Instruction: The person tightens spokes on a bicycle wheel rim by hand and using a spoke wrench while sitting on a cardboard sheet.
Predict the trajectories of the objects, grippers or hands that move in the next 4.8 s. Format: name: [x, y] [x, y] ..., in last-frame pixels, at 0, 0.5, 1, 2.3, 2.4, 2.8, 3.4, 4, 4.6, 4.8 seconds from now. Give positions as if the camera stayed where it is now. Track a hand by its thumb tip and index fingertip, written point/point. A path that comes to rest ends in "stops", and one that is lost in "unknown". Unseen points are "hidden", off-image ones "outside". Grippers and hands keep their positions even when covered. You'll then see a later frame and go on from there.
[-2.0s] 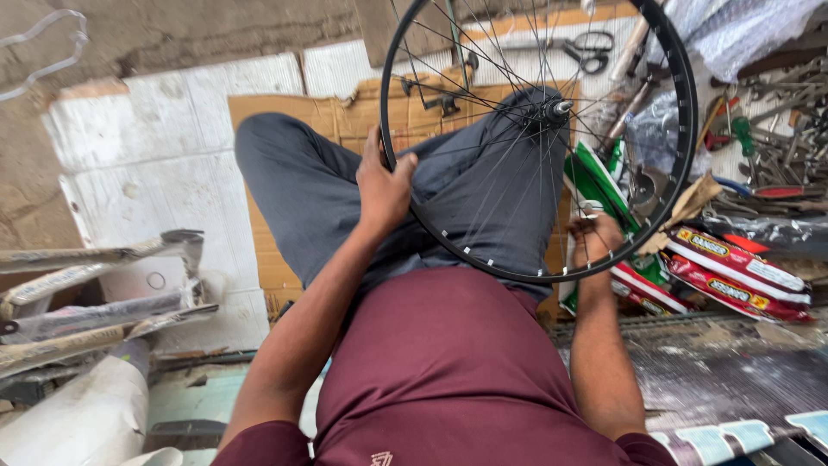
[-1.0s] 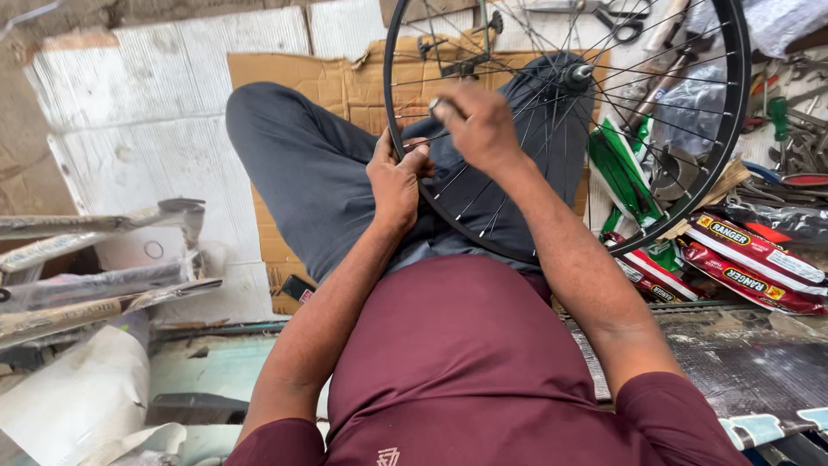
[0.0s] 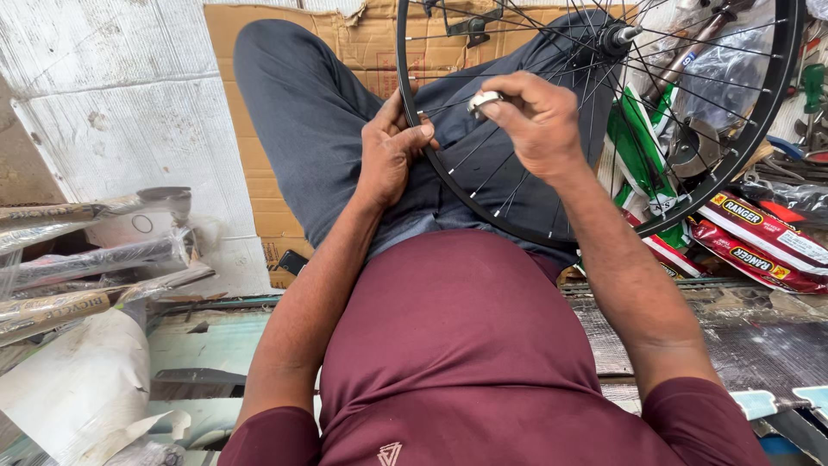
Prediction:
black spoked bicycle wheel: [604, 43] [600, 43] [600, 41] [588, 42] [589, 40] [583, 42] [589, 34] [589, 41] [587, 34] [584, 36]
round silver spoke wrench: [485, 104] [489, 103] [456, 120] [428, 123] [433, 116] [429, 128] [429, 129] [436, 136] [432, 133] [428, 136]
left hand: [427, 130]/[415, 84] [408, 102]/[403, 56] [408, 94]/[404, 48] [416, 64]/[407, 39] [416, 65]/[404, 39] [413, 67]/[408, 48] [415, 69]/[412, 55] [420, 76]/[411, 57] stops
right hand: [488, 102]/[487, 87] [468, 137]/[495, 112] [468, 116]/[451, 109] [435, 141]/[436, 131] [439, 137]/[445, 127] [432, 140]/[427, 123] [439, 147]/[434, 135] [444, 148]/[440, 123] [442, 139]/[439, 123] [438, 133]/[439, 122]

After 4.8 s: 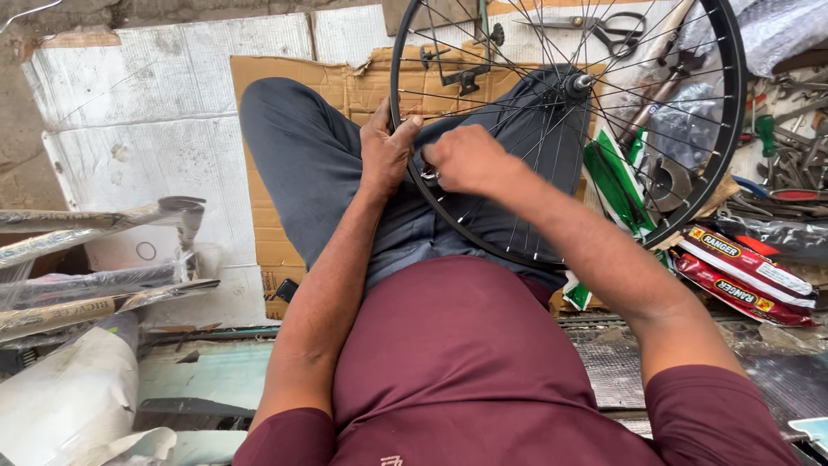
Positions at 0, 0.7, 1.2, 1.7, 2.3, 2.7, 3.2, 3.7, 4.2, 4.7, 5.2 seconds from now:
round silver spoke wrench: [430, 171] [434, 168] [435, 171] [440, 182] [449, 190] [448, 195] [447, 185] [447, 188] [441, 188] [458, 203] [467, 216]
left hand: [418, 116]/[414, 103] [419, 116]/[413, 111] [423, 119]/[417, 100] [417, 112]/[416, 109] [426, 114]/[420, 116] [426, 114]/[421, 108] [417, 104]/[412, 108] [421, 106]/[420, 110] [422, 107]/[417, 110] [407, 90]/[411, 81] [418, 106]/[403, 79]
right hand: [439, 168]/[440, 159] [448, 175]/[447, 170] [440, 182]/[432, 161] [449, 204]/[448, 194] [458, 204]/[446, 186] [452, 195]/[447, 190] [456, 199]/[456, 188] [458, 200]/[450, 183] [448, 187]/[450, 184] [465, 204]/[452, 199] [477, 211]/[463, 212]

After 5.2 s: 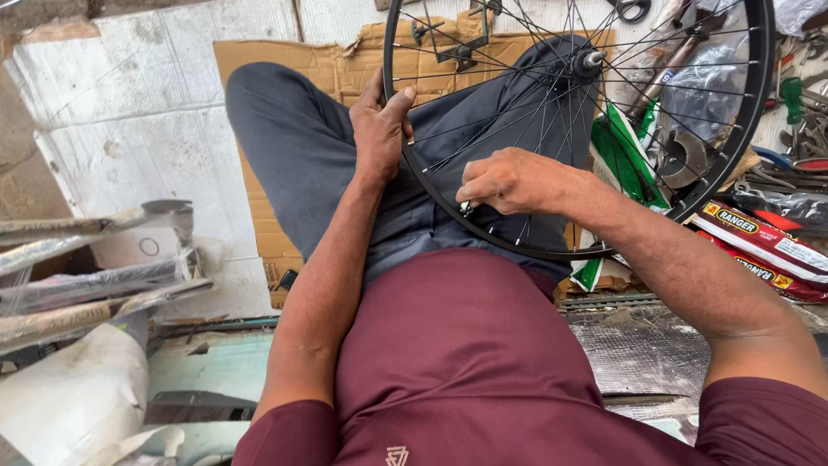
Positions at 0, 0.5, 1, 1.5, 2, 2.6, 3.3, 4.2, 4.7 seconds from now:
black spoked bicycle wheel: [580, 65] [580, 64] [577, 62] [582, 58] [579, 62] [581, 65] [583, 59] [608, 78] [621, 88]
round silver spoke wrench: [467, 205] [463, 138] [451, 159] [447, 168] [451, 181] [455, 183] [463, 141] [460, 196] [470, 189]
left hand: [411, 89]/[395, 60] [410, 90]/[398, 62] [412, 90]/[396, 61] [415, 91]/[406, 68] [414, 94]/[408, 78] [415, 96]/[406, 74] [414, 94]/[407, 75] [424, 98]/[413, 74] [446, 96]/[441, 94]
right hand: [477, 199]/[463, 200] [472, 147]/[473, 139] [460, 164]/[456, 155] [453, 192]/[449, 179] [462, 194]/[449, 173] [462, 193]/[454, 177] [469, 158]/[473, 144] [466, 213]/[467, 204] [479, 202]/[478, 192]

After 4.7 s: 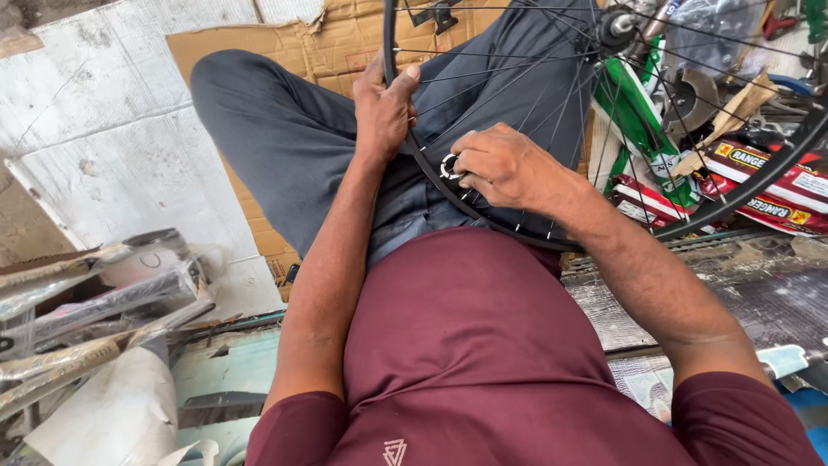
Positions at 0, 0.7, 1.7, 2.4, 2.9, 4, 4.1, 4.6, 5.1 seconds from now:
black spoked bicycle wheel: [608, 32] [605, 32] [608, 33] [608, 32] [606, 32] [579, 15] [577, 19] [575, 15] outside
round silver spoke wrench: [453, 167] [454, 163] [453, 167] [452, 164] [445, 166] [434, 159] [433, 161] [430, 157] [415, 149]
left hand: [417, 66]/[412, 64] [414, 62]/[404, 33] [417, 62]/[404, 32] [413, 59]/[410, 50] [409, 59]/[405, 42] [389, 61]/[379, 33] [392, 62]/[382, 39] [388, 57]/[372, 26] [341, 33]/outside
right hand: [464, 179]/[461, 169] [453, 171]/[458, 157] [454, 170]/[450, 159] [467, 182]/[465, 162] [460, 184]/[454, 162] [443, 176]/[420, 144] [443, 178]/[420, 142] [438, 170]/[425, 143] [414, 163]/[416, 143]

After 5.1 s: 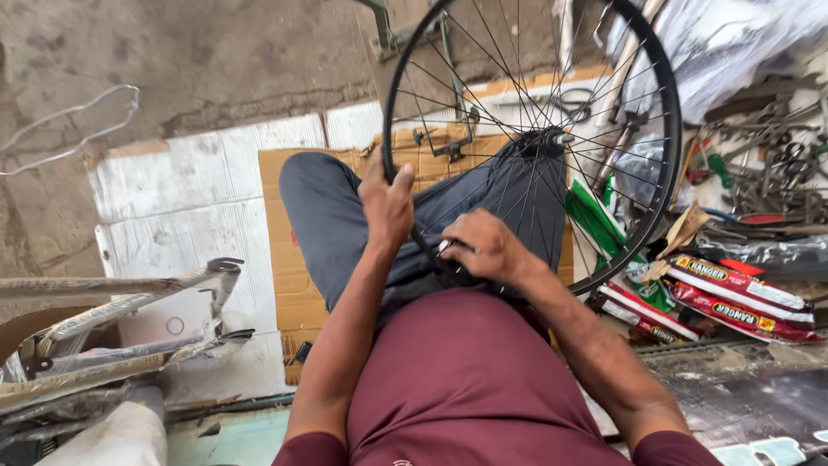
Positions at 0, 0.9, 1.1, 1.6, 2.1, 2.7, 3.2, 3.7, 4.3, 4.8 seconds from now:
black spoked bicycle wheel: [540, 142] [515, 148] [499, 143] [491, 139] [493, 137] [492, 138] [496, 135] [497, 139] [560, 170] [599, 203]
round silver spoke wrench: [446, 245] [395, 251] [395, 242] [403, 234] [388, 245] [393, 250] [390, 251] [530, 172] [588, 182] [629, 215]
left hand: [408, 166]/[393, 143] [362, 172]/[346, 149] [357, 163]/[341, 143] [301, 170]/[331, 153] [318, 179]/[331, 168] [317, 182]/[328, 173] [320, 180]/[330, 173] [342, 163]/[336, 157] [398, 167]/[399, 179] [436, 175]/[446, 195]
right hand: [444, 255]/[447, 240] [398, 259]/[401, 246] [394, 251]/[396, 237] [405, 238]/[404, 228] [397, 260]/[391, 249] [399, 265]/[385, 242] [394, 252]/[390, 246] [531, 183]/[535, 186] [588, 181]/[587, 189] [631, 219]/[628, 225]

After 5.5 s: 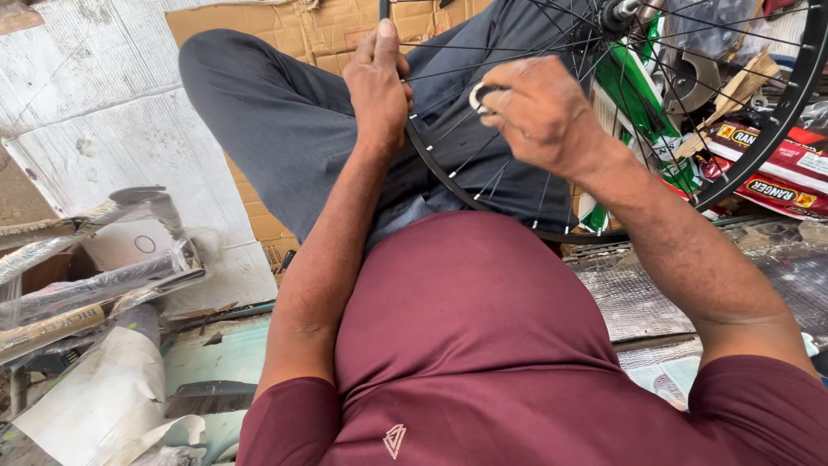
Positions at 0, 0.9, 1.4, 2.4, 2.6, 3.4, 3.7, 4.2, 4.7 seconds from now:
round silver spoke wrench: [484, 98] [454, 147] [453, 150] [449, 153] [453, 157] [449, 149] [441, 154] [447, 151] [451, 114]
left hand: [383, 24]/[402, 55] [420, 28]/[414, 13] [419, 29]/[411, 5] [417, 28]/[408, 7] [419, 27]/[413, 11] [417, 31]/[409, 17] [412, 30]/[399, 2] [415, 34]/[409, 20] [404, 41]/[401, 36]
right hand: [487, 117]/[486, 104] [466, 169]/[459, 156] [466, 160]/[460, 139] [458, 161]/[453, 142] [464, 164]/[453, 139] [463, 177]/[461, 161] [451, 147]/[449, 140] [452, 159]/[448, 148] [459, 127]/[455, 114]

